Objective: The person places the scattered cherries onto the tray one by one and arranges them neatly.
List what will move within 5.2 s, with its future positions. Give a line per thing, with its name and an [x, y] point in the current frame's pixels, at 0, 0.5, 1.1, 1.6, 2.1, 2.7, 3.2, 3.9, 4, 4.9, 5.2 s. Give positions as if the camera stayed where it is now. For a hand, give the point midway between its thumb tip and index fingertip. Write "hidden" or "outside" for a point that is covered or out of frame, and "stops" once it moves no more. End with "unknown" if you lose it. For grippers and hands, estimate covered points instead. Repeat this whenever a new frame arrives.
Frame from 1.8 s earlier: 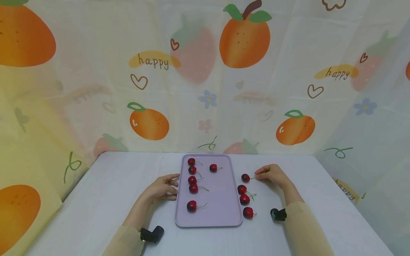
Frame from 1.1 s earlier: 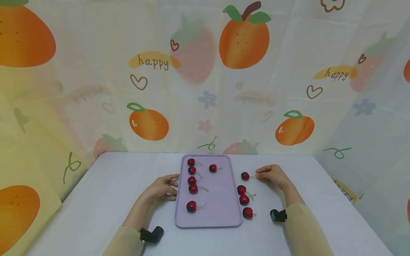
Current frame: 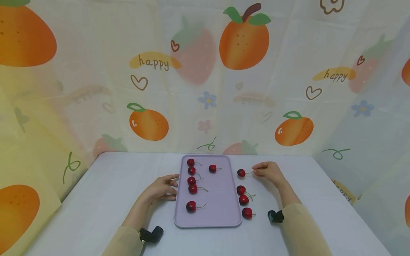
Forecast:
red cherry with stem: [241, 173] [237, 170] [226, 169] [217, 174] [216, 177] stops
right hand: [249, 169] [245, 166] [234, 164] [226, 167] [223, 170] [222, 173] [223, 173] [226, 170] [227, 170] [241, 180] [243, 183]

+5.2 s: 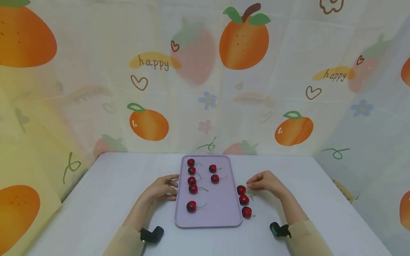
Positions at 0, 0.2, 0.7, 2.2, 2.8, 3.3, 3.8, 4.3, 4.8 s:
red cherry with stem: [242, 190] [242, 190] [242, 190] [241, 188] [241, 181] [234, 181] [225, 182] [218, 187] [216, 189]
right hand: [243, 183] [244, 186] [245, 190] [243, 190] [243, 184] [237, 183] [229, 185] [222, 187] [219, 189]

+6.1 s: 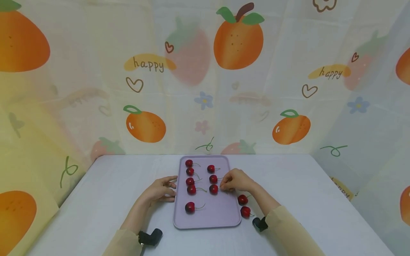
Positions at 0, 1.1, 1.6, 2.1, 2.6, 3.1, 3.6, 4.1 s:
right hand: [217, 187] [238, 180] [245, 185] [248, 190] [248, 193] stops

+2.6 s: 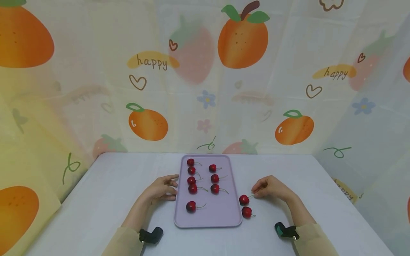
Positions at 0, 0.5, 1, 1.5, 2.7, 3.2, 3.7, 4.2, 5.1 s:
red cherry with stem: [244, 200] [244, 200] [244, 199] [243, 194] [233, 189] [229, 190] [223, 191] [216, 195] [214, 199]
right hand: [250, 193] [249, 194] [249, 196] [249, 193] [241, 189] [237, 190] [231, 191] [225, 194] [223, 197]

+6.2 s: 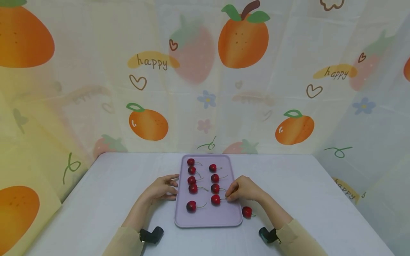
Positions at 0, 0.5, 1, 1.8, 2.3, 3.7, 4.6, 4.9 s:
red cherry with stem: [247, 212] [247, 212] [247, 212] [247, 212] [247, 212] [247, 209] [236, 201] [227, 202]
right hand: [223, 197] [230, 193] [244, 198] [251, 210] [252, 213] [251, 215] [240, 205] [231, 206]

